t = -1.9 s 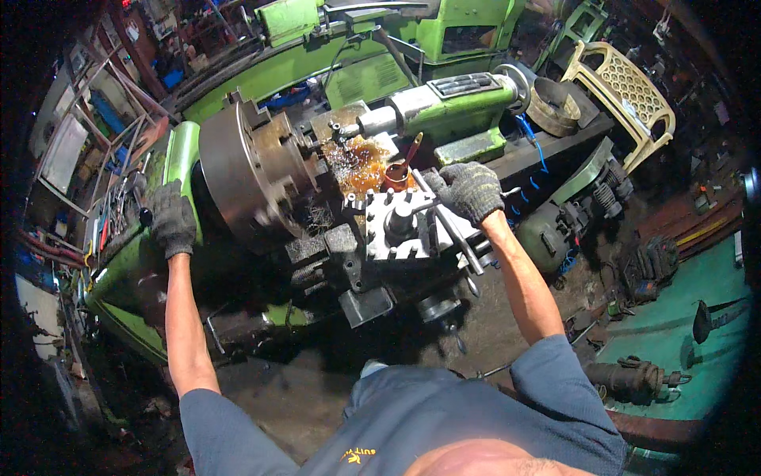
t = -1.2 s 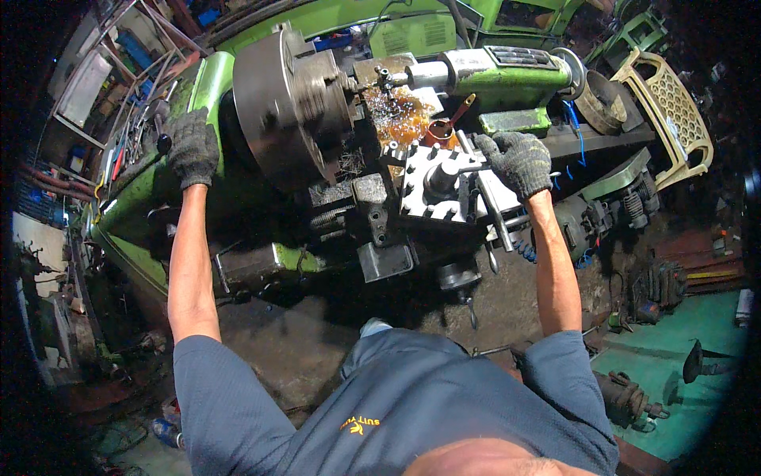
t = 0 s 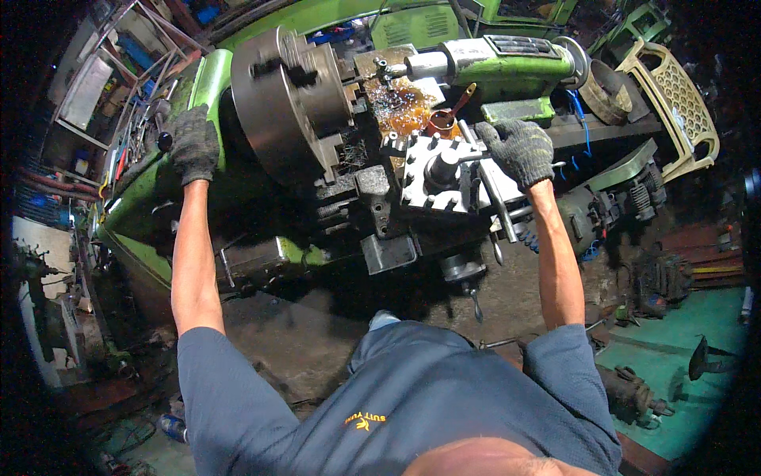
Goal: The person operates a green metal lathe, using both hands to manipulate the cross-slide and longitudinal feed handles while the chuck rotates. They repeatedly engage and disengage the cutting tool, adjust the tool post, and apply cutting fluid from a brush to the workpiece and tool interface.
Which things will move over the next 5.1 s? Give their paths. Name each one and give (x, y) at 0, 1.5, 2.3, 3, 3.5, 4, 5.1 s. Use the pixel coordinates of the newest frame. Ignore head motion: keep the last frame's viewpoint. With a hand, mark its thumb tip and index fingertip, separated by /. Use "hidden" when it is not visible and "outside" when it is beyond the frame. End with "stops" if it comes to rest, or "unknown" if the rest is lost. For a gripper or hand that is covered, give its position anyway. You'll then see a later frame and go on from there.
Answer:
left hand: (208, 123)/(203, 106) (303, 256)/(305, 261) (308, 258)/(307, 263) (337, 295)/(337, 299) (330, 295)/(324, 294) (226, 184)/(227, 170) (198, 112)/(199, 114)
right hand: (482, 127)/(497, 137) (495, 157)/(498, 154) (497, 158)/(498, 156) (504, 153)/(511, 156) (501, 154)/(506, 157) stops

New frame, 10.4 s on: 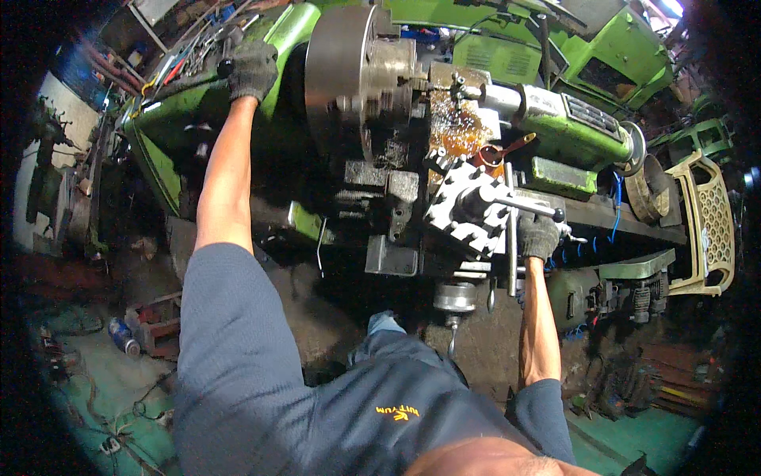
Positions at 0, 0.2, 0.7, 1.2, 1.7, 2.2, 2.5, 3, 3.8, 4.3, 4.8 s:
left hand: (270, 55)/(270, 56) (271, 54)/(272, 56) (271, 58)/(270, 57) (269, 57)/(269, 57) (265, 58)/(266, 58) (266, 60)/(270, 58) (266, 75)/(273, 67) (466, 210)/(482, 196) (548, 241)/(553, 225) (546, 253)/(551, 238) (542, 246)/(548, 231)
right hand: (527, 208)/(535, 217) (529, 210)/(534, 212) (527, 210)/(532, 210) (528, 209)/(532, 212) (528, 210)/(533, 212) (526, 210)/(533, 208) (526, 210)/(532, 208) (528, 212)/(531, 211) (634, 142)/(643, 144) (643, 155)/(648, 155) (642, 152)/(647, 153)

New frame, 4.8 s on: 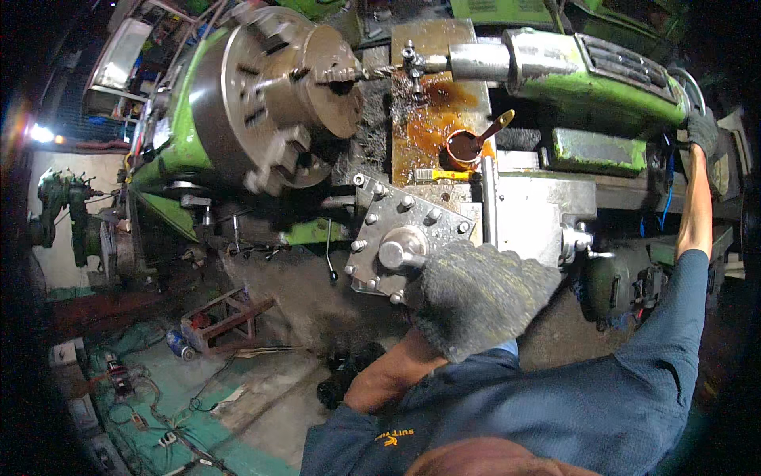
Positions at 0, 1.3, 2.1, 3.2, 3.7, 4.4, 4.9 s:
blue air blow gun: hidden (705, 189) (484, 59) (456, 66) (424, 59) (427, 61) (462, 46)
green lathe tailstock with handwheel: (597, 84) (621, 85) stops
left hand: (514, 302)/(527, 279) (506, 236)/(490, 256) (495, 210)/(482, 217) (501, 222)/(482, 239) (505, 226)/(483, 224) (500, 228)/(487, 231) (501, 202)/(486, 221)
right hand: (695, 106)/(701, 106) (683, 183)/(688, 166) (516, 77)/(507, 64) (495, 86)/(484, 74) (445, 83)/(459, 76) (449, 85)/(463, 79) (488, 67)/(488, 62)

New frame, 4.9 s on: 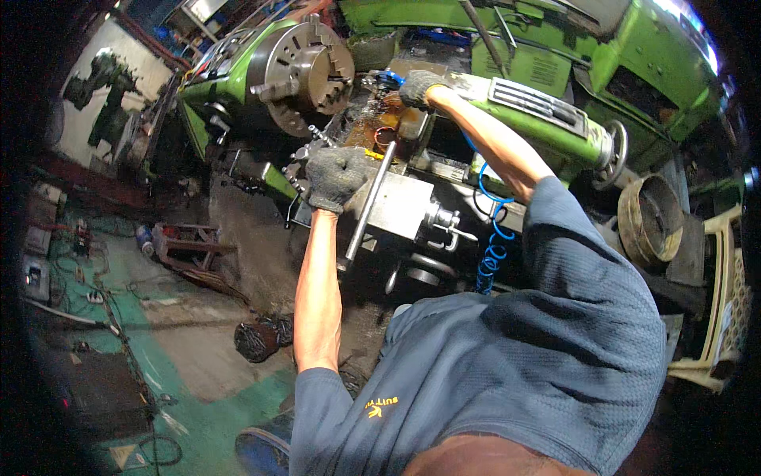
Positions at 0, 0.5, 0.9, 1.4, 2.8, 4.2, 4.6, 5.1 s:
blue air blow gun: (390, 80) (628, 248) (610, 204) (599, 209) stops
red-handled oil brush: (393, 131) (393, 131) (393, 131) (393, 131) (367, 134) (357, 93) (394, 133) (397, 133)
thin bent lathe lever with black knob: (293, 208) hidden hidden hidden (295, 214) (295, 217) (277, 190) (275, 197)
left hand: (363, 155)/(355, 167) (350, 167)/(344, 176) (348, 167)/(344, 171) (357, 168)/(351, 175) (299, 233)/(294, 222) (301, 242)/(300, 245) (277, 205)/(279, 208) (258, 222)/(257, 216)
right hand: (408, 96)/(415, 94) (607, 239)/(612, 235) (598, 203)/(608, 218) (570, 208)/(579, 203) (377, 138)/(375, 130) (370, 93)/(378, 89) (406, 127)/(414, 133) (553, 201)/(562, 200)

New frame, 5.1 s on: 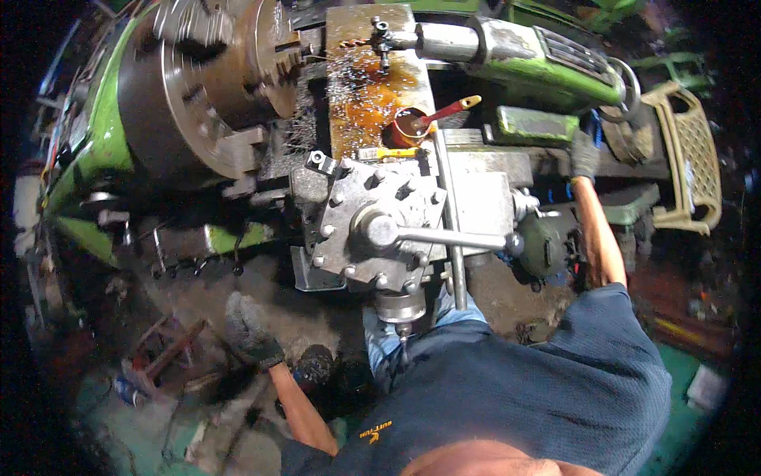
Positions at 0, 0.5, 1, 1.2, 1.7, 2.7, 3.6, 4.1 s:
green lathe tailstock with handwheel: (553, 68) (519, 78) (540, 83) (537, 77) (534, 79) (543, 65) stops
left hand: (249, 305)/(238, 297) (402, 252)/(381, 217) (407, 250)/(395, 224) (407, 254)/(396, 229) (414, 258)/(403, 233) (369, 323)/(340, 319) (400, 384)/(397, 381) (333, 381)/(328, 379)
right hand: (568, 135)/(572, 131) (564, 129)/(564, 129) (573, 141)/(573, 143) (574, 142)/(573, 144) (571, 142)/(571, 145) (570, 133)/(569, 124) (432, 214)/(454, 195) (475, 176)/(481, 145)

